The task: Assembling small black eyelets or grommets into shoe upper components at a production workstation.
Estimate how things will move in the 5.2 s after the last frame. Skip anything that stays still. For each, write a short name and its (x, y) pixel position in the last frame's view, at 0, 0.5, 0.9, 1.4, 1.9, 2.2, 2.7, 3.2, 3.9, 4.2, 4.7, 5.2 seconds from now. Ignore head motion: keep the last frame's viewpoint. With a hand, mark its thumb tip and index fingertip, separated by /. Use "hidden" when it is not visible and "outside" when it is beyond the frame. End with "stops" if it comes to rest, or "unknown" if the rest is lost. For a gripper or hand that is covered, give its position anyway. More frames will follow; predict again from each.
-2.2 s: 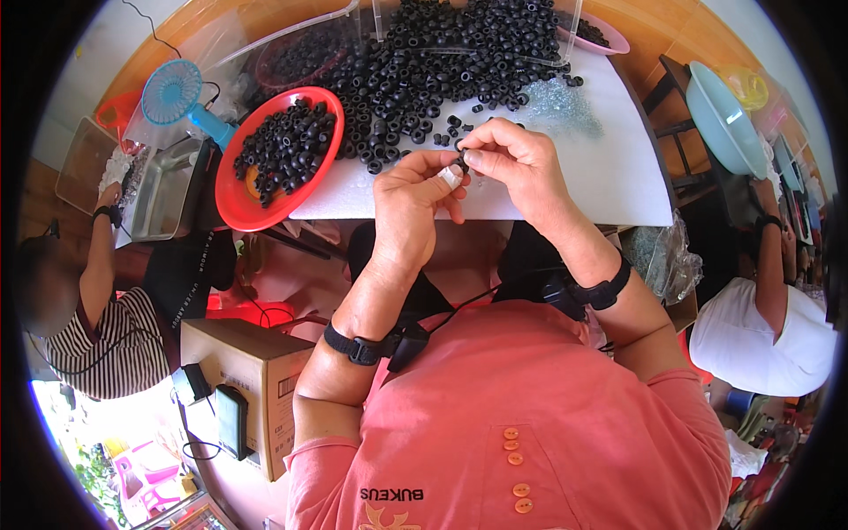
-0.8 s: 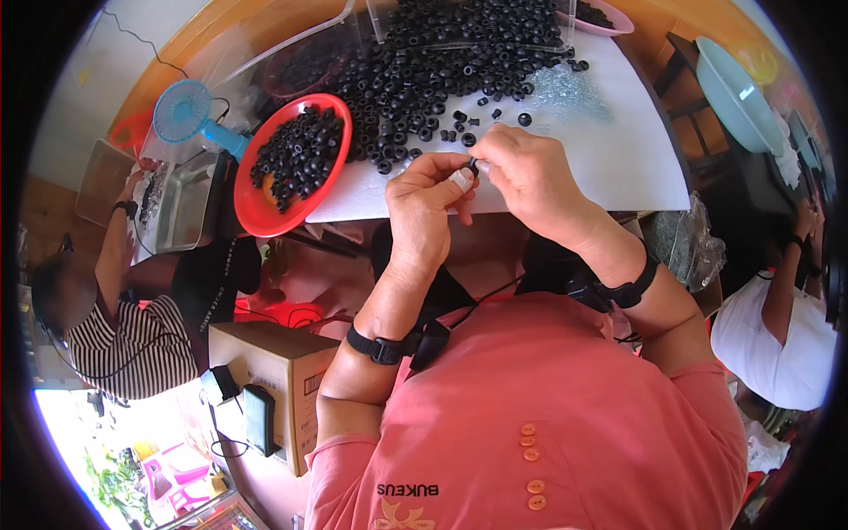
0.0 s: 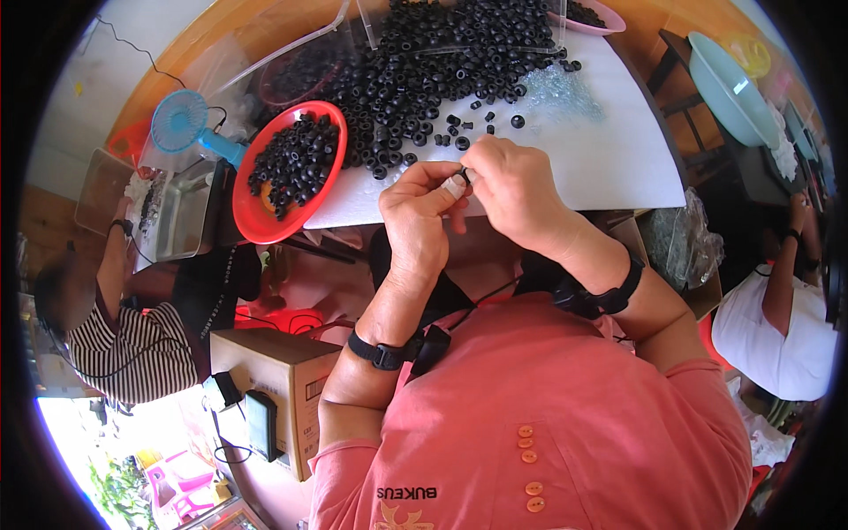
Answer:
black plastic grommet: (465, 175) (474, 168) (477, 171) (478, 171) (484, 178) hidden hidden hidden (485, 177) (311, 147) hidden hidden
left hand: (459, 178)/(458, 169) (461, 172)/(468, 169) (471, 176)/(476, 181) (471, 174)/(475, 179) (457, 180)/(459, 173) (464, 200)/(480, 179) (475, 197)/(487, 176) (480, 179)/(485, 169) (482, 188)/(479, 181) (330, 156)/(322, 137) (366, 200)/(357, 185) (498, 155)/(504, 139)
right hand: (471, 180)/(477, 169) (472, 173)/(486, 161) (471, 187)/(492, 167) (472, 187)/(489, 168) (482, 187)/(492, 171) (487, 184)/(491, 179) (501, 183)/(496, 173) (504, 168)/(504, 166) (501, 173)/(502, 170) (689, 127)/(669, 69) unknown

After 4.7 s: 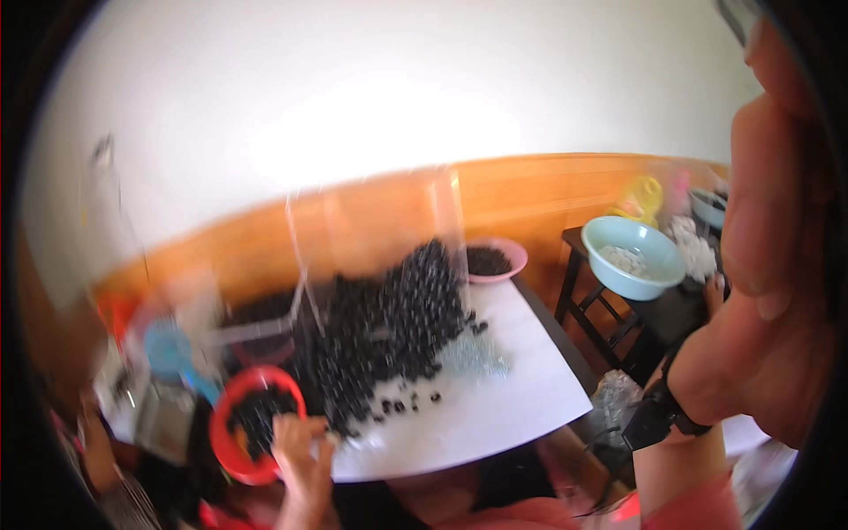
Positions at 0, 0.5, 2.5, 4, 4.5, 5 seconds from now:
left hand: (329, 447)/(322, 436) (427, 407)/(429, 395) (447, 389)/(449, 391) (442, 398)/(440, 396) (450, 397)/(449, 397) (447, 400)/(442, 390)
right hand: (671, 359)/(629, 281) (610, 316)/(546, 303) (462, 384)/(460, 376) (452, 390)/(449, 383) (458, 390)/(457, 385) (458, 396)/(456, 385)

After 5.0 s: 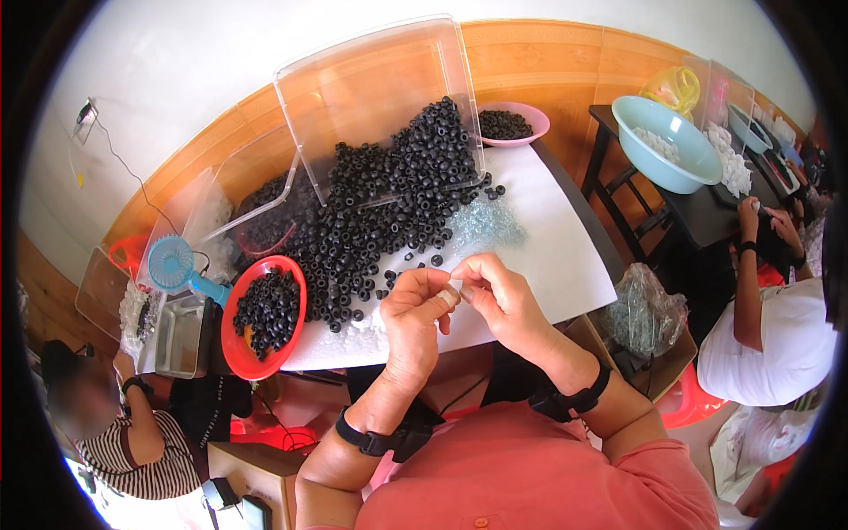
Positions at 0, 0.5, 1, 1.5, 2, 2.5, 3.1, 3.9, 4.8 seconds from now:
black plastic grommet: (436, 260) (436, 260) (436, 260) (438, 287) (439, 315) (429, 318) (405, 309) (407, 311) (395, 297)
left hand: (452, 291)/(448, 279) (438, 295)/(429, 275) (435, 315)/(425, 294) (431, 264)/(433, 255) (437, 316)/(437, 307) (427, 322)/(433, 310) (401, 312)/(402, 299) (404, 317)/(405, 304) (388, 303)/(390, 289)
right hand: (465, 287)/(462, 274) (475, 277)/(468, 263) (453, 314)/(450, 307) (472, 295)/(475, 287) (465, 304)/(466, 296) (438, 318)/(437, 308) (444, 259)/(434, 257) (449, 310)/(450, 305) (399, 369)/(404, 360)

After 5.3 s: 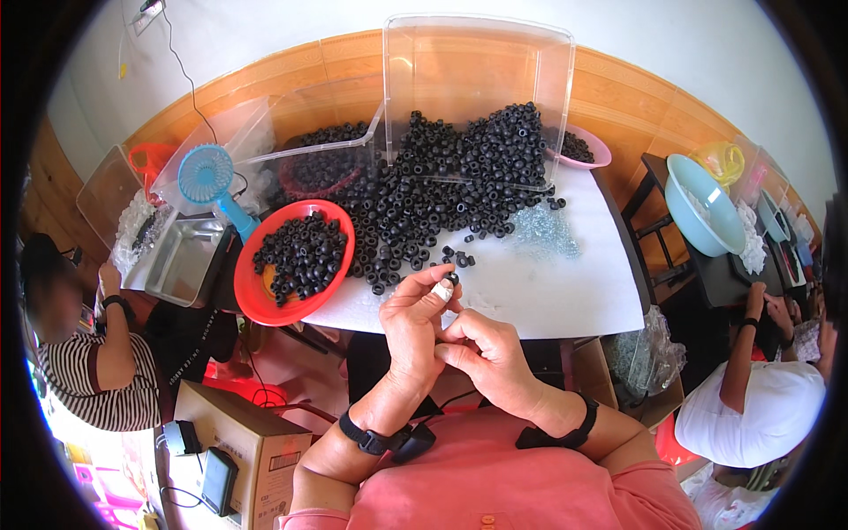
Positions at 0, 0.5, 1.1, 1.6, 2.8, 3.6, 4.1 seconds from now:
black plastic grommet: (450, 278) (454, 293) (452, 296) (449, 300) (452, 312) stops
left hand: (445, 285)/(448, 269) (449, 300)/(455, 283) (448, 302)/(452, 293) (446, 306)/(450, 298) (449, 315)/(452, 308) stops
right hand: (439, 347)/(451, 345) (473, 287)/(481, 285) (459, 292)/(468, 287) (454, 300)/(460, 296) (457, 306)/(465, 306) (469, 309)/(464, 302) (461, 314)/(463, 307)

